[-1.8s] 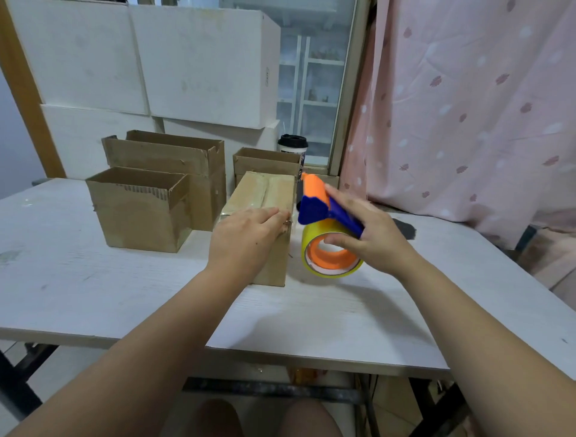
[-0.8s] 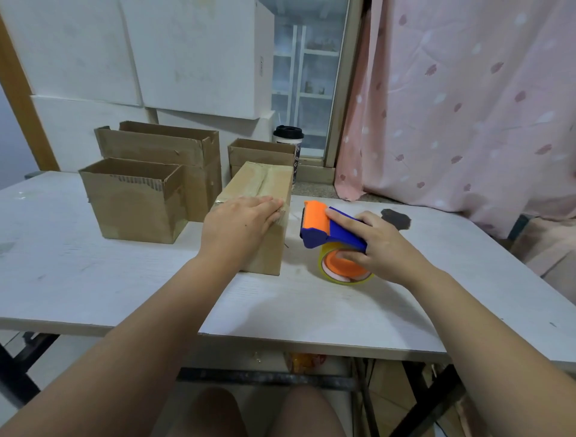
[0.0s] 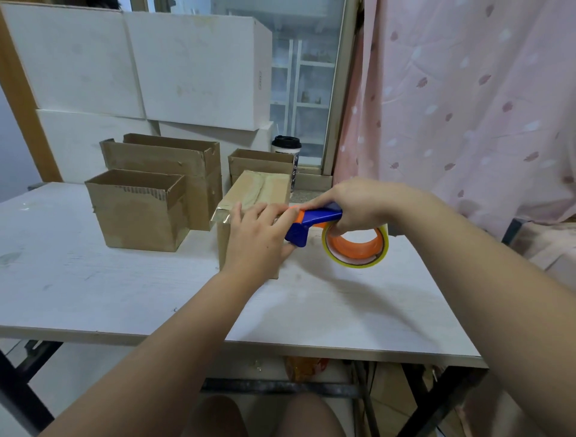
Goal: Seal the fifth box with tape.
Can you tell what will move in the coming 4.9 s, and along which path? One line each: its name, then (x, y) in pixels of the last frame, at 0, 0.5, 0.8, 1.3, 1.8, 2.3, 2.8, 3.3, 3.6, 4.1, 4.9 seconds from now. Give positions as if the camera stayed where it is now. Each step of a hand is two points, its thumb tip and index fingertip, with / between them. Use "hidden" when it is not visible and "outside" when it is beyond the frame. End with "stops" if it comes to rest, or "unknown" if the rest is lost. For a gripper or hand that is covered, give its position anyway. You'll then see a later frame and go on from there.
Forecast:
blue and orange tape dispenser with yellow roll: (342, 236) (335, 232) (341, 264) (344, 281) (351, 272) (353, 274) (348, 276) (348, 286) (343, 286) (339, 263) (353, 247)
left hand: (289, 246)/(289, 218) (285, 249)/(289, 220) (294, 262)/(290, 240) (296, 257)/(292, 252) (307, 249)/(295, 246) (304, 246)/(294, 248) (292, 236)/(293, 242) (304, 242)/(297, 240) (290, 241)/(288, 244) (280, 242)/(272, 243) (275, 212)/(271, 219)
right hand: (324, 227)/(289, 206) (319, 229)/(290, 213) (330, 262)/(310, 252) (346, 271)/(328, 279) (352, 271)/(330, 280) (348, 263)/(344, 273) (351, 268)/(333, 271) (350, 268)/(329, 276) (343, 269)/(327, 278) (347, 253)/(329, 266) (365, 263)/(350, 250)

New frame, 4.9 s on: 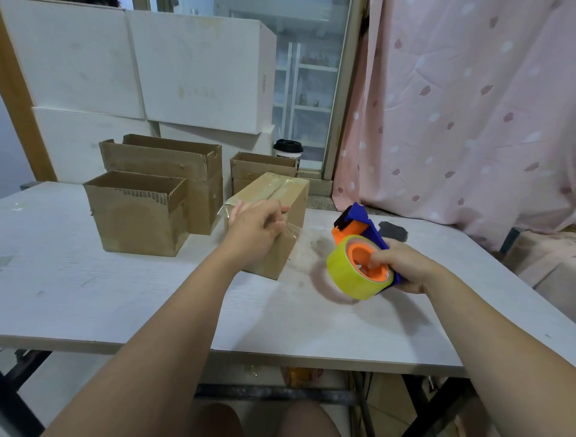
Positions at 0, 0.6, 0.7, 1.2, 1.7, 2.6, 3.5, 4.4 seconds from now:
blue and orange tape dispenser with yellow roll: (360, 256) (350, 285) (344, 285) (325, 287) (313, 296) (366, 293) (367, 282) (367, 282)
left hand: (279, 218)/(276, 226) (279, 214)/(277, 224) (279, 216)/(278, 223) (287, 249)/(288, 242) (284, 262)/(301, 240) (287, 234)/(295, 195) (277, 218)/(288, 196) (262, 218)/(268, 224)
right hand: (370, 272)/(354, 258) (356, 284)/(345, 274) (350, 283)/(337, 273) (328, 261)/(280, 238) (319, 276)/(271, 257) (361, 289)/(350, 260) (331, 231)/(306, 202) (291, 231)/(277, 207)

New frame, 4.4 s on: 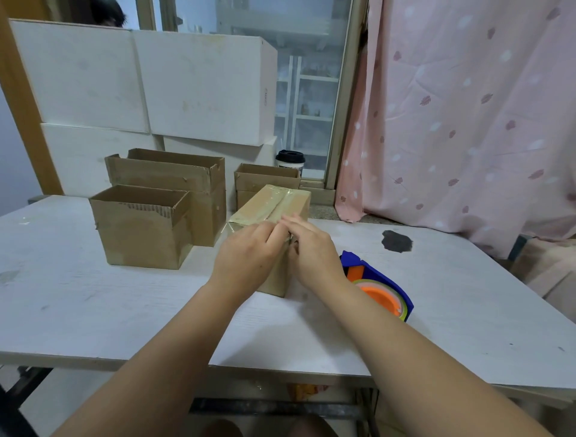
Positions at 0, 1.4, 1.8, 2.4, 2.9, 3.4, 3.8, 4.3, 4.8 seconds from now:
left hand: (265, 231)/(271, 236) (219, 224)/(227, 212) (231, 227)/(238, 212) (232, 229)/(239, 225) (233, 229)/(238, 226) (240, 200)/(253, 220) (246, 228)/(249, 216) (255, 233)/(256, 217) (250, 231)/(256, 219)
right hand: (294, 242)/(279, 218) (301, 237)/(279, 219) (295, 240)/(278, 221) (284, 247)/(277, 220) (287, 238)/(278, 221) (283, 214)/(277, 225) (279, 234)/(279, 221) (283, 238)/(281, 222) (281, 239)/(279, 224)

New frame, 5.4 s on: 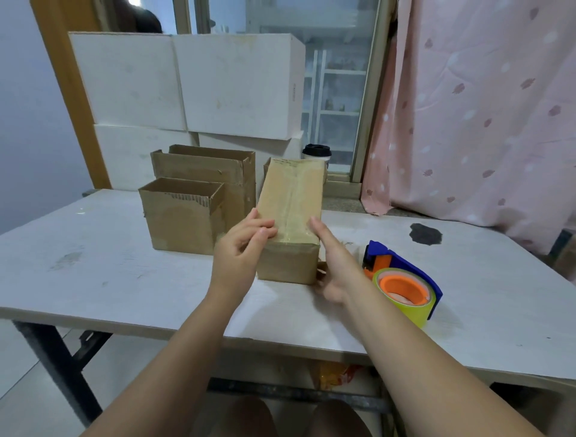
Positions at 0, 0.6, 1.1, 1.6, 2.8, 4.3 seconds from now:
brown cardboard box with taped seam: (291, 223) (283, 170) (270, 237) (266, 244) (287, 237) (302, 200)
left hand: (266, 230)/(283, 231) (232, 158)/(189, 139) (204, 242)/(210, 242) (196, 227)/(201, 217) (264, 193)/(252, 184) (268, 168)/(258, 168)
right hand: (306, 216)/(302, 230) (284, 251)/(312, 171) (323, 190)/(323, 184) (311, 209)/(325, 184) (322, 214)/(325, 203) (347, 174)/(364, 160)

